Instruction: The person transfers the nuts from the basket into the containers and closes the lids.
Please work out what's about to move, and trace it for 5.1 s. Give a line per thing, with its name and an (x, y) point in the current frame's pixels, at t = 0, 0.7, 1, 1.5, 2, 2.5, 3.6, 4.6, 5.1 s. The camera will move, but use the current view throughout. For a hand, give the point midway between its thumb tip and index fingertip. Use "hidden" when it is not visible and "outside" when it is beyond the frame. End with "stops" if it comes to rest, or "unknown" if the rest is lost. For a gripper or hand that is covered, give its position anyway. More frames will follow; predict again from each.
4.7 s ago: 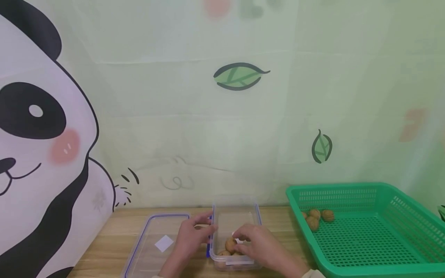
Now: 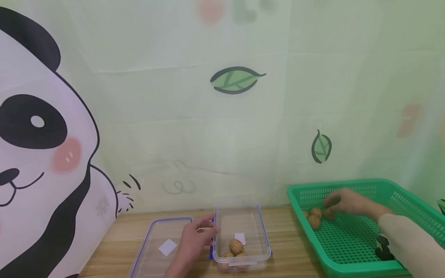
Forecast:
brown walnut: (328, 214) (330, 218) (329, 209) (317, 195) (302, 185) (290, 189) (261, 210) (246, 242) (245, 250)
right hand: (315, 203) (317, 209) (316, 200) (306, 187) (294, 180) (284, 183) (258, 203) (239, 233) (238, 241)

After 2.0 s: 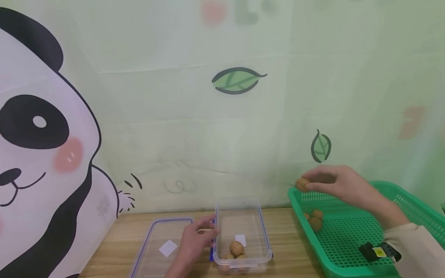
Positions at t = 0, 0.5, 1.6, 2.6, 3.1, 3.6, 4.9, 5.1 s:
brown walnut: (302, 185) (290, 188) (262, 209) (247, 240) (246, 248) (247, 248) (257, 247) (257, 247)
right hand: (295, 179) (285, 182) (259, 202) (241, 232) (240, 240) (240, 240) (247, 221) (250, 216)

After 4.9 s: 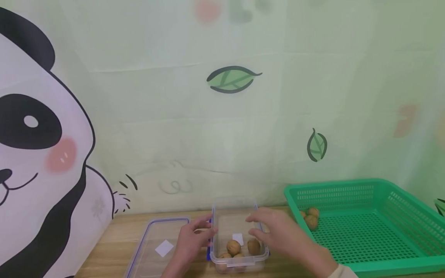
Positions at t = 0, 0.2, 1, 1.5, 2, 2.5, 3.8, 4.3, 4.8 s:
right hand: (243, 220) (246, 216) (271, 185) (284, 169) (293, 171) (298, 179) (304, 206) (305, 211) (304, 207)

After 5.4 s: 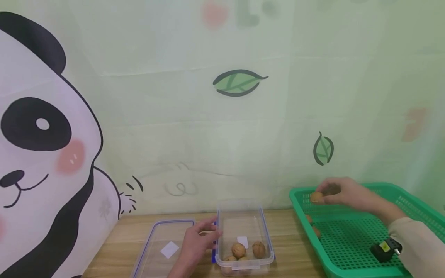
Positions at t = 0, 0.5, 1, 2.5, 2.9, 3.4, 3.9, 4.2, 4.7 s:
brown walnut: (317, 198) (308, 186) (293, 185) (241, 221) (236, 235) (232, 243) (232, 246) (227, 242) (227, 242)
right hand: (307, 193) (299, 181) (286, 181) (237, 214) (232, 227) (227, 236) (227, 238) (228, 238) (230, 227)

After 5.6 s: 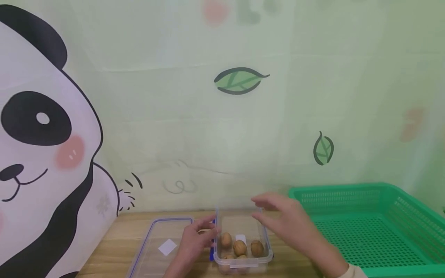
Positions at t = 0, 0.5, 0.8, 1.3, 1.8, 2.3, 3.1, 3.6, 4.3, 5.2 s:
brown walnut: (308, 219) (308, 219) (308, 219) (308, 219) (308, 219) (308, 219) (308, 219) (311, 222) (315, 224) (309, 189)
right hand: (246, 202) (271, 183) (284, 170) (293, 170) (300, 183) (297, 197) (297, 212) (300, 215) (303, 215) (296, 186)

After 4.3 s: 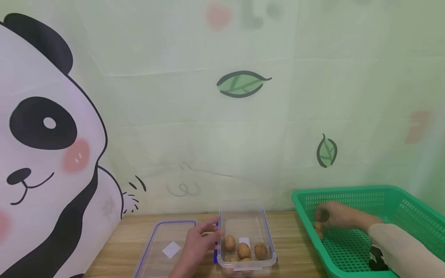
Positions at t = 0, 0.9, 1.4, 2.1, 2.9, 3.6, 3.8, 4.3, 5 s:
brown walnut: (318, 226) (312, 192) (292, 186) (262, 199) (243, 227) (237, 246) (237, 249) (234, 248) (230, 250)
right hand: (307, 218) (299, 188) (283, 183) (255, 196) (238, 221) (231, 238) (230, 239) (231, 238) (235, 230)

